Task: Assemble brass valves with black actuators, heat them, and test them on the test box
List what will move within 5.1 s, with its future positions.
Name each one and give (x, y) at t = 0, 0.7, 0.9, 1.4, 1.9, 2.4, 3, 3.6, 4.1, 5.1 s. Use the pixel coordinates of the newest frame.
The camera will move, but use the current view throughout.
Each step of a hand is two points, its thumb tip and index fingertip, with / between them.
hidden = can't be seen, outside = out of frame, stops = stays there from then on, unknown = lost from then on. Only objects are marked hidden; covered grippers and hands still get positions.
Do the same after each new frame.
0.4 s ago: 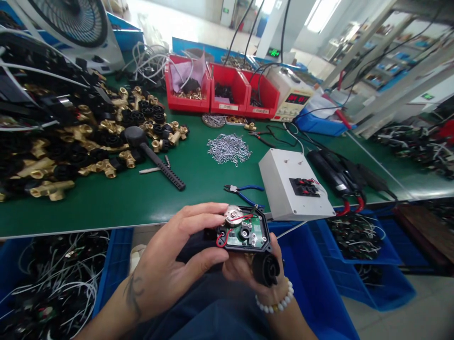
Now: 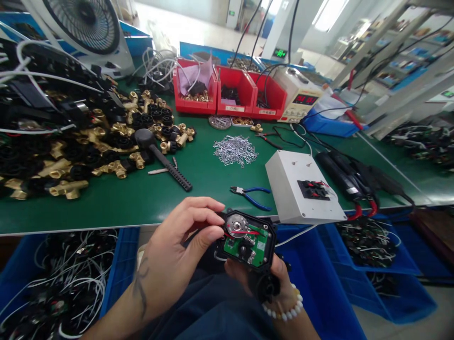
black actuator with white cable: (245, 240) (232, 220) (212, 205) (201, 201) (209, 210) (219, 210) (219, 208) (216, 204) (198, 204) (175, 185)
brass valve with black collar: (267, 285) (240, 261) (234, 256) (221, 244) (217, 251) (219, 246) (222, 242) (223, 239) (215, 239) (221, 240)
left hand: (219, 226)/(222, 227) (243, 240)/(229, 207) (200, 198)/(206, 191) (173, 189)/(194, 180) (179, 207)/(199, 180) (201, 215)/(219, 190) (198, 212)/(219, 197) (202, 214)/(219, 192) (175, 204)/(198, 188) (141, 175)/(169, 168)
right hand: (270, 250)/(231, 244) (242, 225)/(217, 218) unknown

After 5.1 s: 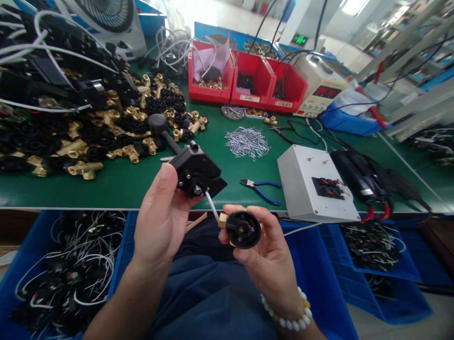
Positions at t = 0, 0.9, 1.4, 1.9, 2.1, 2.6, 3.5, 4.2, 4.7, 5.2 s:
black actuator with white cable: (196, 171) (215, 183) (228, 190) (227, 185) (217, 179) (216, 181) (216, 182) (206, 176) (217, 181) (230, 187)
brass valve with black collar: (241, 229) (239, 236) (259, 249) (274, 257) (310, 253) (335, 252) (331, 244) (281, 231) (239, 232) (240, 225)
left hand: (165, 158)/(191, 153) (187, 175)/(213, 166) (195, 167)/(227, 181) (193, 168)/(221, 172) (185, 167)/(215, 165) (187, 177)/(208, 159) (189, 182)/(211, 161) (180, 176)/(198, 155) unknown
right hand: (233, 249)/(250, 210) (256, 237)/(237, 212) (294, 259)/(257, 222) (331, 245)/(265, 220) (361, 206)/(280, 215) (383, 199)/(302, 207) (377, 194)/(298, 207) (326, 199)/(268, 211) (257, 229)/(236, 208) (251, 225)/(244, 201)

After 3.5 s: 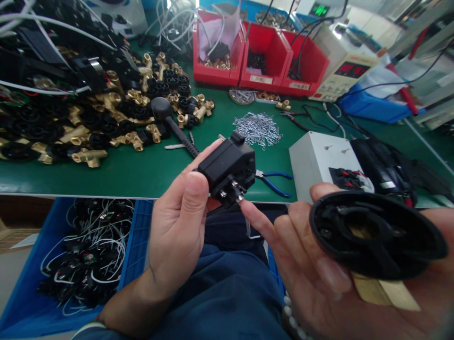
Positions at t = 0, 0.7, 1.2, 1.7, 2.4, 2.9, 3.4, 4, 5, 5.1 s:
black actuator with white cable: (227, 169) (215, 162) (229, 168) (245, 174) (244, 164) (286, 194) (251, 173) (234, 181) (210, 169) (211, 171)
brass valve with black collar: (379, 247) (306, 227) (251, 225) (252, 217) (258, 204) (295, 241) (264, 209) (244, 202) (224, 204) (225, 213)
left hand: (196, 168)/(222, 144) (186, 161)/(206, 138) unknown

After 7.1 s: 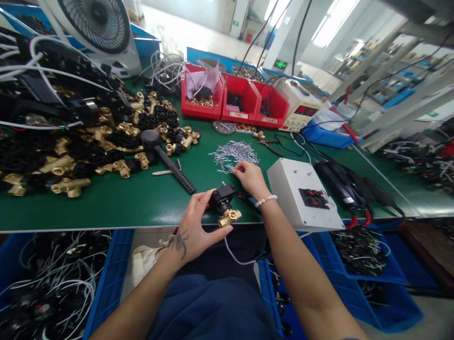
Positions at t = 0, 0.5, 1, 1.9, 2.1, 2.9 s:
small metal pin: (232, 170) (237, 164) (239, 170) (218, 203) (221, 199) (219, 203)
right hand: (233, 171)/(234, 172) (239, 162)/(236, 164) (239, 165)/(239, 164) (226, 198)/(220, 203) (229, 195)/(221, 201) (228, 198)/(223, 205)

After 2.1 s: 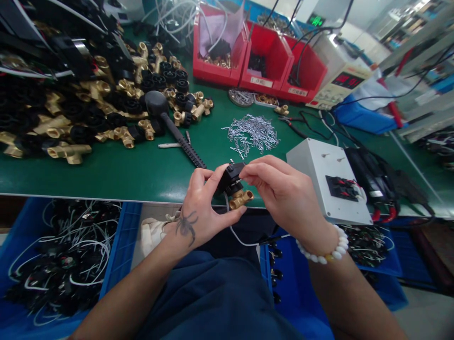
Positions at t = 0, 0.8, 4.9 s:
black actuator with white cable: (232, 177) (232, 177) (228, 162)
left hand: (241, 206)/(231, 165) (241, 206)/(231, 166) (228, 152)/(227, 151)

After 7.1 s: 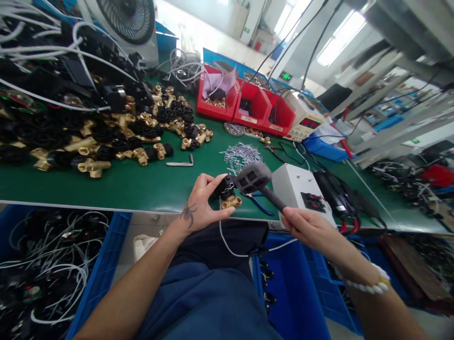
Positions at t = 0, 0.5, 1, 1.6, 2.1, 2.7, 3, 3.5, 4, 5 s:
black rubber mallet: (264, 187) (319, 165) (272, 151) (223, 164) (331, 162) (260, 190) (355, 159) (260, 192) (282, 185) (237, 165)
left hand: (232, 206)/(228, 175) (232, 207)/(228, 175) (232, 208)/(229, 176) (231, 208)/(229, 179) (232, 207)/(224, 192) (232, 206)/(228, 174) (233, 207)/(229, 175) (232, 208)/(229, 175) (232, 209)/(229, 177) (233, 213)/(232, 180)
right hand: (287, 205)/(291, 229) (313, 196)/(302, 222) (254, 190)/(253, 189) (233, 190)/(232, 192) (312, 192)/(293, 203) (281, 209)/(290, 223) (315, 195)/(305, 210) (286, 207)/(294, 223) (285, 205)/(296, 224) (237, 190)/(240, 195)

